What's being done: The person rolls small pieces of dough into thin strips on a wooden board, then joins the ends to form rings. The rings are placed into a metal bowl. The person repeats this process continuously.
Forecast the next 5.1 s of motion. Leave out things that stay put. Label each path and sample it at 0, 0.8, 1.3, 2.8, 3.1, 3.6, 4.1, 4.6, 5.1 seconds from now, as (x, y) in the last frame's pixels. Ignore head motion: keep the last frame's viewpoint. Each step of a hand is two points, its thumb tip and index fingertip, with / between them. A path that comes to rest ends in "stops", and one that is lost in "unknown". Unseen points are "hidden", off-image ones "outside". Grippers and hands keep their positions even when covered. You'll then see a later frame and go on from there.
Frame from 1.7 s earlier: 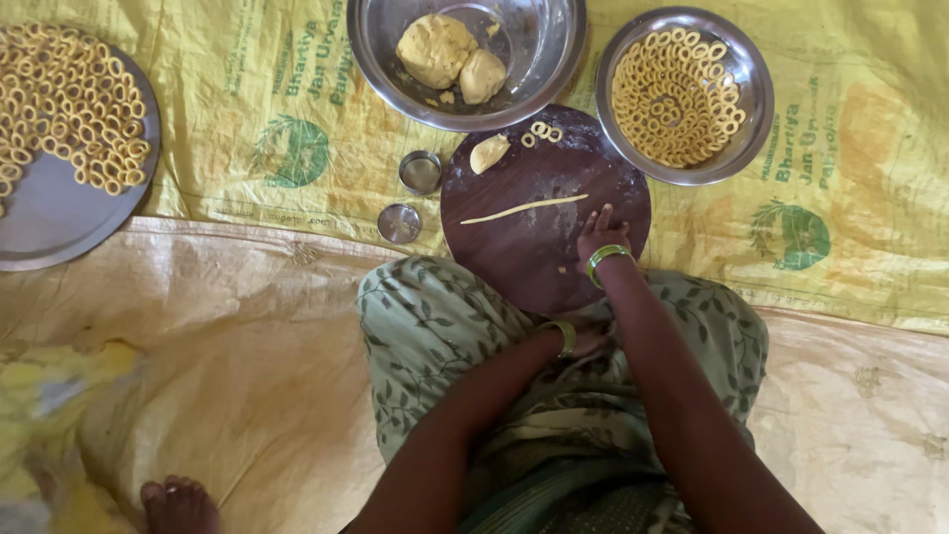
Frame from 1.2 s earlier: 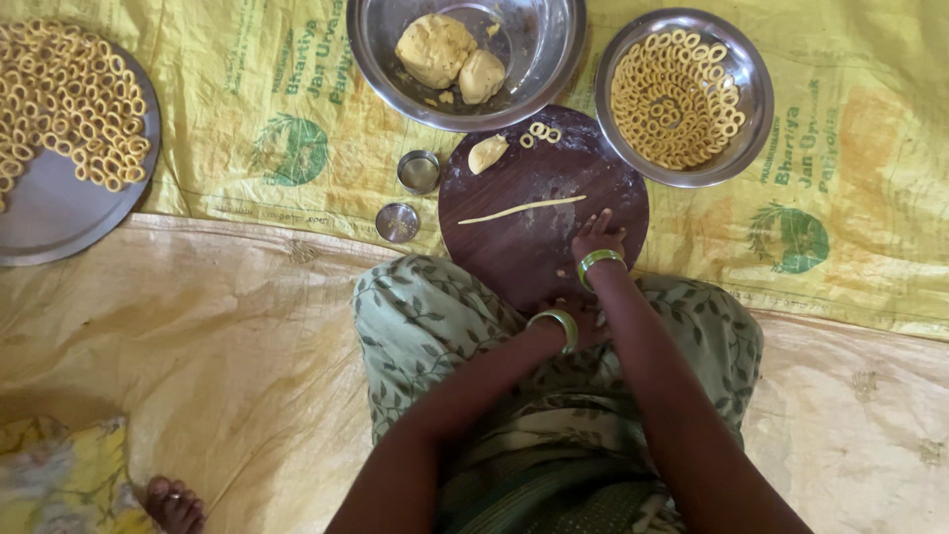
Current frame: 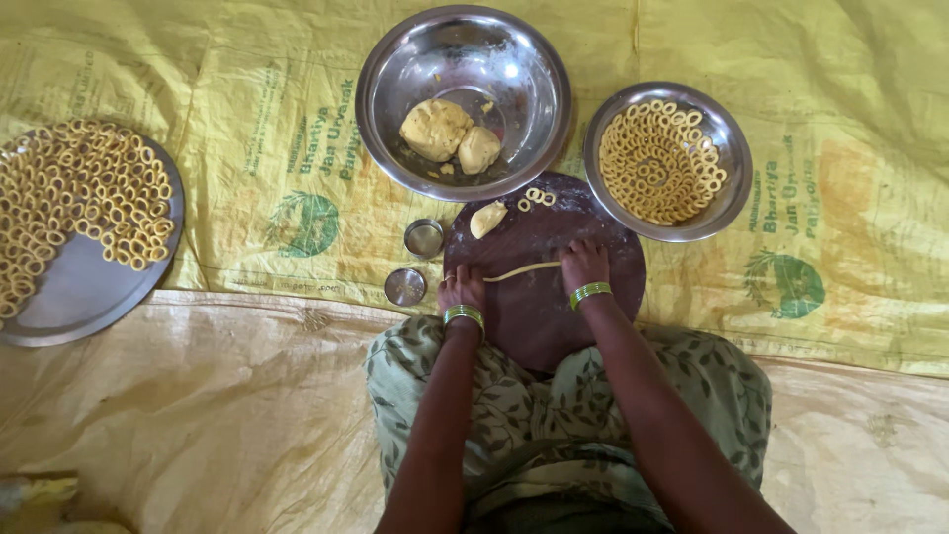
left hand: (476, 280)/(473, 276) (494, 300)/(472, 257) (509, 322)/(469, 260) (476, 308)/(469, 277) (473, 306)/(462, 279) (471, 305)/(460, 279) (470, 308)/(460, 280) (492, 330)/(470, 286) (500, 357)/(467, 287)
right hand: (569, 261)/(567, 257) (567, 287)/(570, 262) (552, 295)/(534, 249) (509, 324)/(516, 274) (500, 302)/(509, 256) (505, 321)/(512, 275) (510, 331)/(513, 284) (496, 315)/(504, 267) (520, 331)/(525, 287)

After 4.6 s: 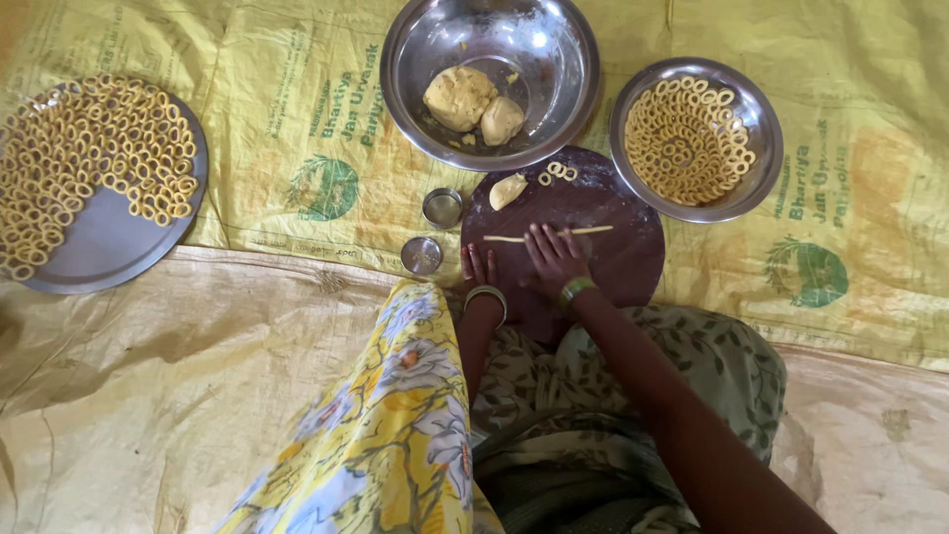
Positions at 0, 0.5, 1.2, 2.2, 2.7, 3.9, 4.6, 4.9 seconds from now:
long thin dough strip: (549, 234) (549, 243) (551, 251) (547, 251) (546, 239) (548, 249) (538, 263) (539, 263)
left hand: (513, 296)/(493, 251) (521, 322)/(491, 252) (506, 298)/(488, 252) (521, 313)/(485, 250) (510, 299)/(478, 250) (502, 290)/(492, 265) (512, 291)/(507, 264) (515, 289)/(511, 262)
right hand: (518, 281)/(528, 233) (542, 297)/(549, 254) (526, 306)/(532, 258) (540, 300)/(549, 256) (516, 274)/(522, 232) (625, 268)/(613, 270) (542, 262)/(539, 261) (542, 265)/(539, 261)

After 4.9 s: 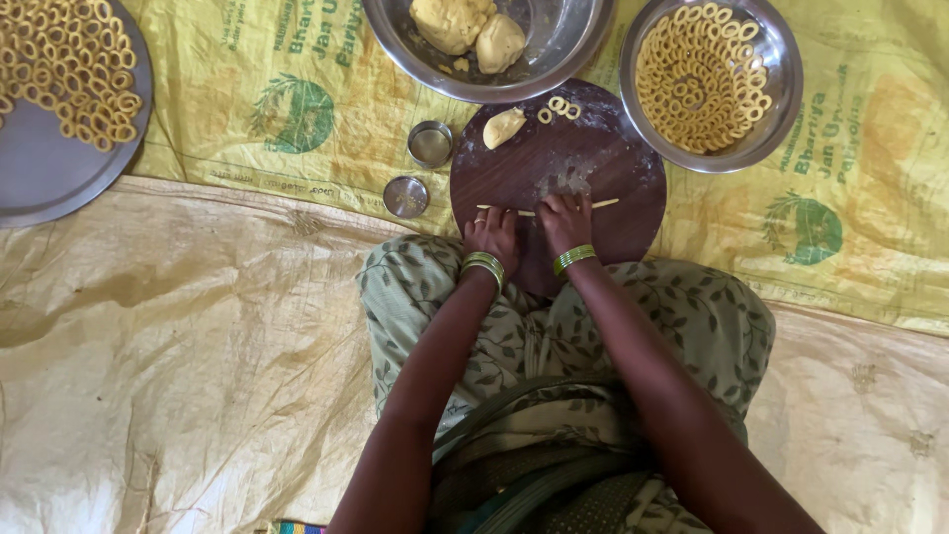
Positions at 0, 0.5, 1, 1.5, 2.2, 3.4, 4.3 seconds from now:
long thin dough strip: (540, 212) (576, 211) (583, 213) (537, 151) (576, 161) (585, 153) (538, 163)
short thin dough strip: hidden hidden hidden hidden (530, 218) (568, 199) (556, 213)
left hand: (513, 240)/(511, 210) (518, 246)/(528, 210) (523, 230)/(517, 226) (516, 222)/(511, 217) (526, 207)/(522, 200) (612, 336)/(599, 328) (587, 338)/(572, 326)
right hand: (543, 213)/(539, 209) (539, 234)/(542, 228) (552, 233)/(550, 229) (585, 151)/(583, 140) (606, 225)/(608, 216) (587, 173)/(597, 163) (582, 223)/(572, 206)

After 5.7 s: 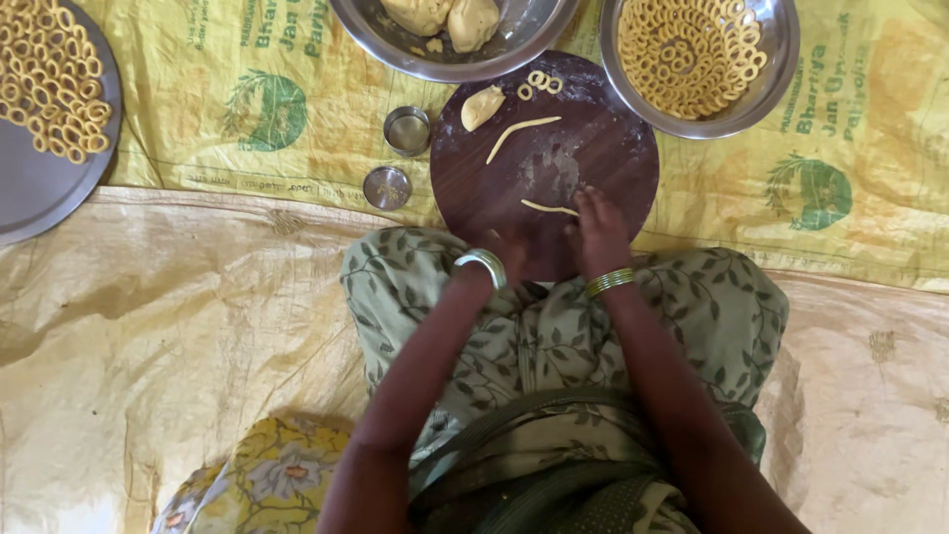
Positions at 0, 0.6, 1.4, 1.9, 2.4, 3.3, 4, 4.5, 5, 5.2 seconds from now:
short thin dough strip: (552, 209) (546, 195) (549, 187) (551, 181) (550, 196) (550, 198) (547, 211) (540, 187) (541, 202) (545, 203)
left hand: (516, 270)/(515, 254) (484, 232)/(476, 197) (487, 237)/(485, 188) (503, 241)/(490, 178) (511, 271)/(489, 188) (513, 268)/(492, 186) (504, 254)/(491, 179) (514, 265)/(492, 185) stops
right hand: (569, 228)/(580, 192) (523, 228)/(533, 175) (524, 261)/(518, 209) (561, 159)/(576, 109) (517, 247)/(524, 197) (531, 248)/(540, 198) (520, 269)/(534, 218) (527, 230)/(549, 181) (535, 256)/(548, 205) (567, 234)/(594, 190)

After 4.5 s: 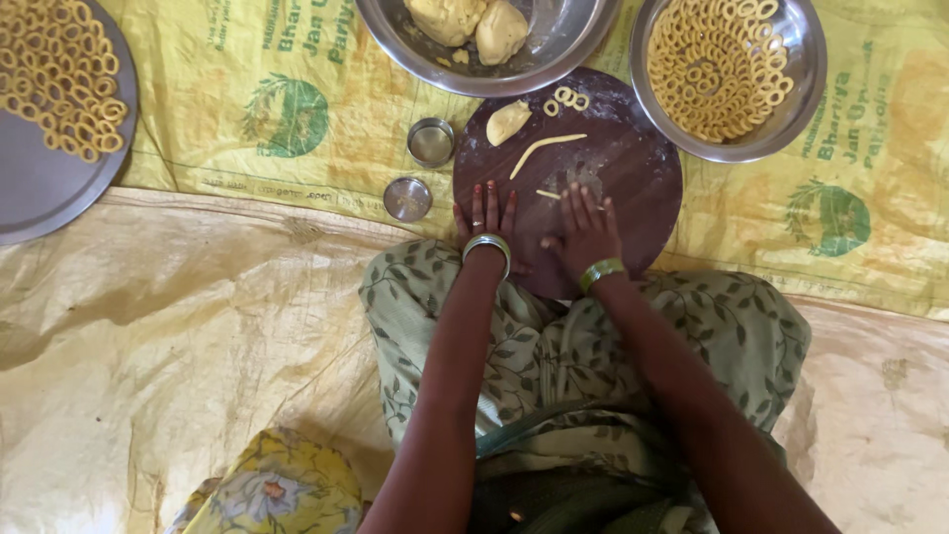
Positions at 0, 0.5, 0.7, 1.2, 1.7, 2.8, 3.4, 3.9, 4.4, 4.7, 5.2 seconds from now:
short thin dough strip: (559, 197) (560, 212) (564, 213) (570, 185) (558, 200) (563, 214) (565, 216) (573, 183) (557, 217) (564, 193) (559, 194)
right hand: (543, 240)/(568, 191) (552, 267)/(566, 216) (586, 245)/(614, 203) (563, 214)/(578, 163) (542, 256)/(555, 203) (562, 271)/(588, 224) (569, 279)/(584, 230) (575, 218)/(596, 165) (555, 274)/(564, 222) (561, 221)/(570, 168) (559, 233)/(568, 179)

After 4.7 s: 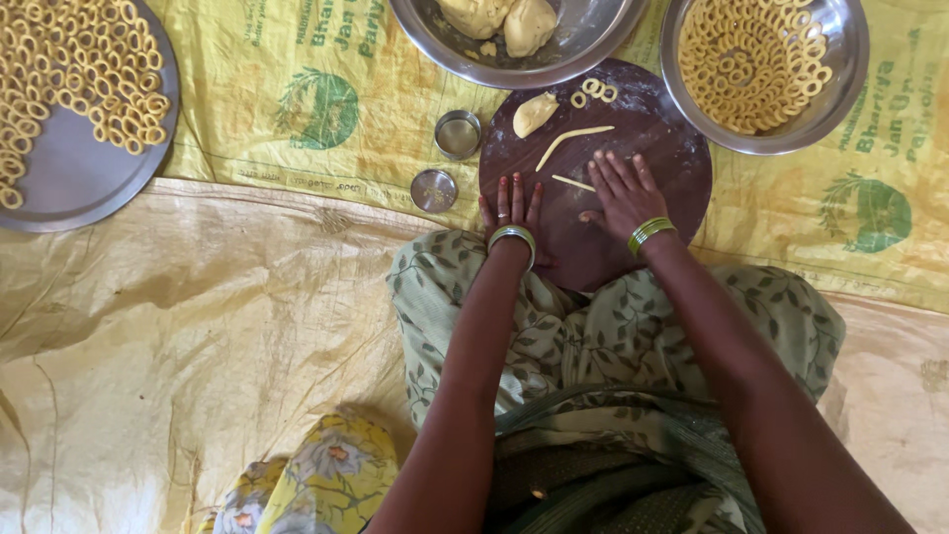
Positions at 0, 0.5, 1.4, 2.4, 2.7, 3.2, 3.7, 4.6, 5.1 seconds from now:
short thin dough strip: (586, 187) (580, 188) (597, 177) (590, 182) (591, 179) (576, 167) (600, 167) (588, 210) (601, 216)
left hand: (558, 270)/(537, 181) (560, 270)/(538, 183) (561, 262)/(542, 180) (561, 266)/(541, 185) (563, 269)/(543, 184) (563, 264)/(543, 182) (580, 229)/(559, 175) (586, 208)/(588, 197) (593, 222)/(599, 200)
right hand: (582, 215)/(592, 162) (580, 227)/(589, 173) (614, 191)/(619, 174) (569, 175)/(567, 172) (606, 152)/(609, 144) (566, 167)/(569, 157) (624, 150)/(627, 140) (623, 228)/(623, 205) (633, 243)/(623, 222)

